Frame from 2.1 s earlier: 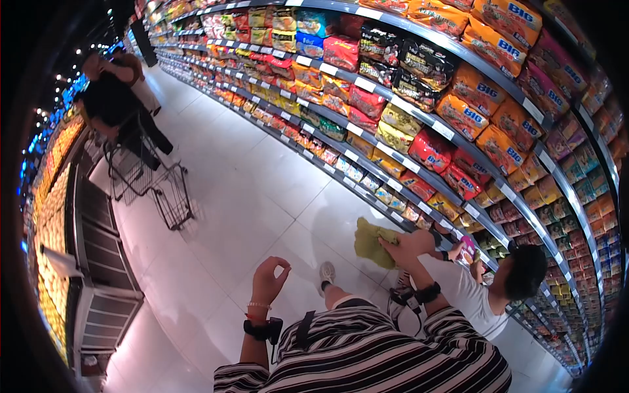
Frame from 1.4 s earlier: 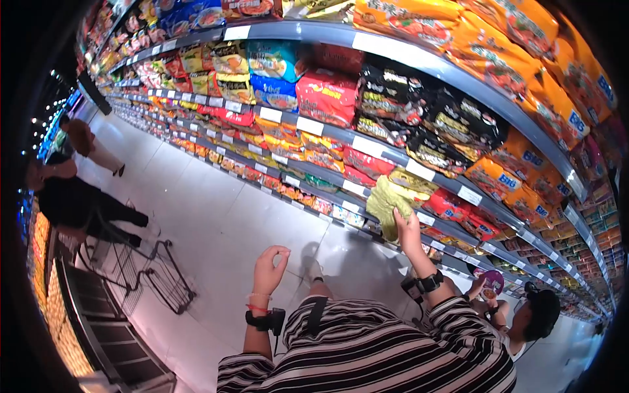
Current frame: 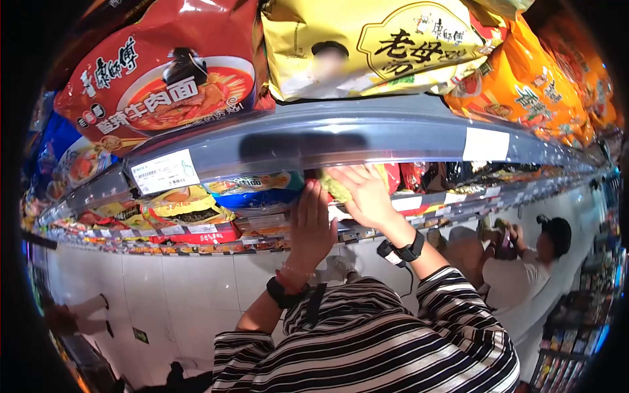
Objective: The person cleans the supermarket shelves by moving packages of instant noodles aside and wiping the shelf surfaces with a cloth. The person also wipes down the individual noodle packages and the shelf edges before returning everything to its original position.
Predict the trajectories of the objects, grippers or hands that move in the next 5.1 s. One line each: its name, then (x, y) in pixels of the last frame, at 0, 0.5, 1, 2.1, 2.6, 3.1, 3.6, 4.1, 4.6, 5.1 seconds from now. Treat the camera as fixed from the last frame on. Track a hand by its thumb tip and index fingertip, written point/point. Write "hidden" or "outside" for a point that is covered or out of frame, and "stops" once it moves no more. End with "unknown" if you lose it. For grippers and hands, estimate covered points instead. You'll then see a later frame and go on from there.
yellow-green cleaning cloth: (339, 185) (357, 169) (356, 159) (373, 158) (350, 184) (351, 206) (390, 202) (329, 214) (409, 203) (495, 211)
left hand: (331, 220)/(323, 191) (335, 221)/(325, 186) (336, 220)/(326, 190) (334, 220)/(325, 185) (332, 222)/(326, 190) (323, 221)/(325, 189) (321, 222)/(325, 191) (323, 222)/(326, 190) (323, 222)/(327, 189) (377, 220)/(386, 194)
right hand: (346, 197)/(332, 168) (337, 181)/(340, 162) (343, 171)/(343, 173) (364, 172)/(370, 165) (351, 210)/(338, 186) (344, 220)/(324, 208) (393, 213)/(372, 203) (318, 229)/(313, 222) (409, 222)/(395, 204) (490, 221)/(498, 203)

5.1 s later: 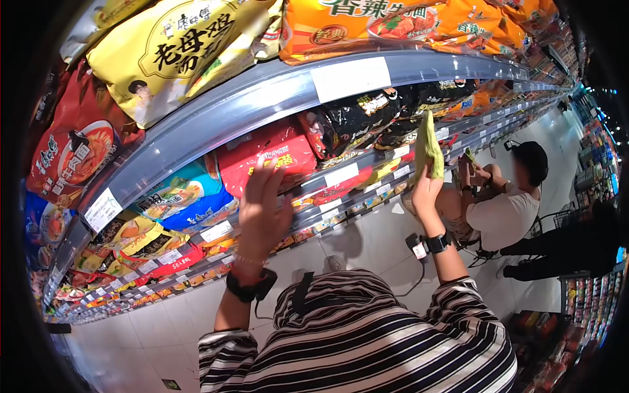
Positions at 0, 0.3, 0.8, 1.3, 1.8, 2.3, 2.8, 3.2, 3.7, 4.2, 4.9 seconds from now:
yellow-green cleaning cloth: (428, 147) (396, 100) (369, 98) (380, 94) (390, 90) (400, 87) (359, 121) (354, 152) (318, 193) (189, 200) (169, 206)
left hand: (286, 196)/(281, 169) (336, 147)/(330, 112) (342, 144)/(328, 118) (346, 137)/(327, 114) (344, 134)/(329, 115) (343, 136)/(331, 119) (337, 140)/(325, 119) (339, 138)/(325, 116) (247, 192)/(233, 165) (119, 244)/(101, 234) (103, 254)/(96, 237)
right hand: (425, 160)/(427, 139) (373, 110)/(370, 98) (350, 98)/(349, 90) (323, 96)/(319, 83) (356, 74)/(355, 69) (378, 79)/(374, 72) (345, 128)/(338, 105) (339, 167)/(333, 149) (329, 208)/(311, 193) (181, 200)/(174, 176) (172, 210)/(153, 199)

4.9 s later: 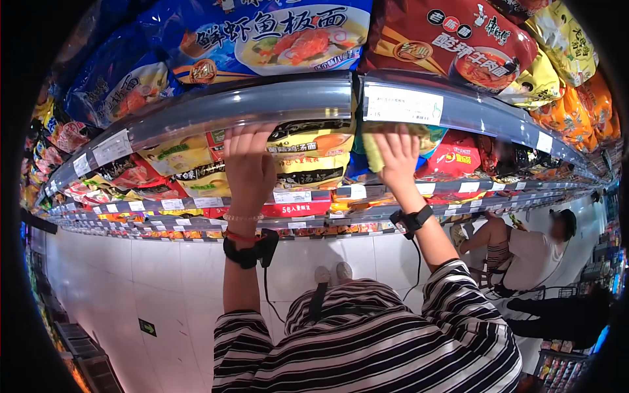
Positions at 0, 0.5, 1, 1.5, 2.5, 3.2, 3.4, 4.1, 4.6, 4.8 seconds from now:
yellow-green cleaning cloth: (383, 145) (331, 141) (325, 154) (449, 142) (358, 152) (368, 155) (378, 171) (363, 190) (388, 197) (353, 201)
left hand: (261, 153)/(271, 124) (274, 144)/(273, 122) (275, 144)/(274, 121) (337, 140)/(332, 115) (339, 133)/(337, 128) (347, 129)/(346, 120) (350, 126)/(351, 111) (354, 126)/(350, 109) (354, 127)/(354, 110) (354, 127)/(355, 109)
right hand: (376, 151)/(371, 130) (326, 156)/(328, 123) (333, 175)/(307, 153) (432, 147)/(446, 129) (355, 160)/(347, 131) (356, 176)/(344, 151) (385, 185)/(363, 173) (376, 200)/(355, 194) (394, 210)/(376, 201) (359, 212)/(338, 207)

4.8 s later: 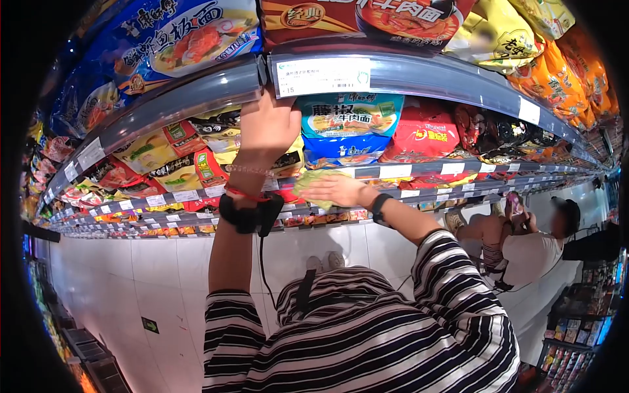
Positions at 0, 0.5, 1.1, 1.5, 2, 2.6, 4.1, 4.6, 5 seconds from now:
yellow-green cleaning cloth: (319, 187) (393, 177) (431, 185) (258, 128) (280, 161) (268, 161) (261, 193) (284, 205) (269, 202)
left hand: (292, 109)/(293, 91) (291, 110)/(293, 89) (272, 115)/(268, 97) (200, 127)/(201, 121) (202, 131)/(203, 116) (204, 130)/(205, 114) (204, 142)/(203, 119) (212, 202)/(217, 189) (244, 221)/(246, 198)
right hand: (327, 198)/(303, 193) (401, 193)/(383, 174) (435, 197)/(434, 176) (251, 156)/(236, 117) (287, 181)/(260, 159) (274, 181)/(253, 155) (274, 205)/(246, 198) (291, 221)/(267, 204) (277, 212)/(264, 192)

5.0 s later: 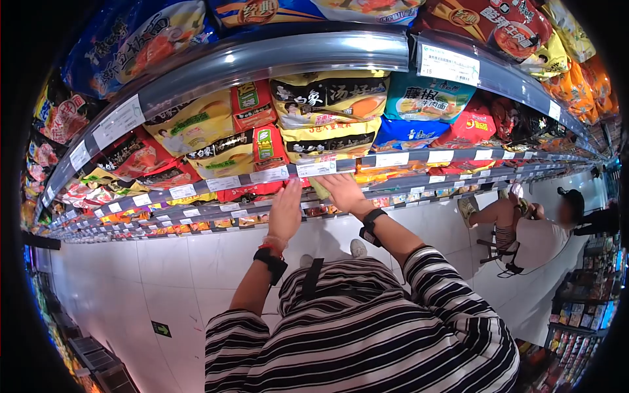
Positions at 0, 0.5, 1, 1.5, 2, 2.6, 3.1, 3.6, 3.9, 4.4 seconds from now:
yellow-green cleaning cloth: (321, 187) (308, 185) (318, 182) (351, 187) (365, 208) (365, 207) (340, 199) (333, 189) stops
red and black noodle multipack: (306, 183) (306, 183) (306, 183) (306, 183) (306, 183) (306, 183) (318, 179) (316, 181) stops
left hand: (296, 208)/(300, 183) (297, 197)/(296, 179) (299, 198)/(297, 176) (300, 201)/(299, 177) (295, 204)/(300, 180) (295, 210)/(298, 192) (303, 189)/(287, 181) (293, 180)/(289, 176) (300, 182)/(294, 175) (302, 186)/(293, 171)
right hand: (329, 197)/(316, 176) (305, 186)/(309, 174) (321, 186)/(323, 176) (356, 202)/(341, 182) (374, 217)/(368, 203) (372, 212)/(367, 200) (337, 183)/(346, 178) (339, 170)/(347, 175) (338, 170)/(344, 173) (335, 173)/(341, 172)

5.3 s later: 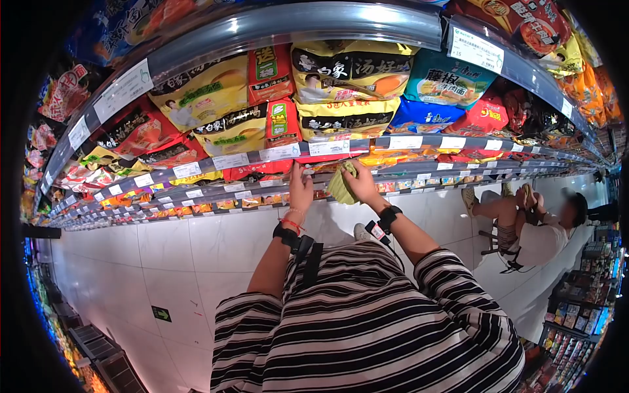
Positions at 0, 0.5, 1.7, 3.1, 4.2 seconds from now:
left hand: (308, 177)/(297, 160) (306, 180)/(300, 167) (309, 164)/(307, 152) (305, 166)/(301, 165) (303, 162)/(307, 165)
right hand: (343, 170)/(345, 165) (344, 177)/(345, 173) (349, 169)/(350, 152) (346, 163)/(352, 165) (341, 158)/(344, 155)

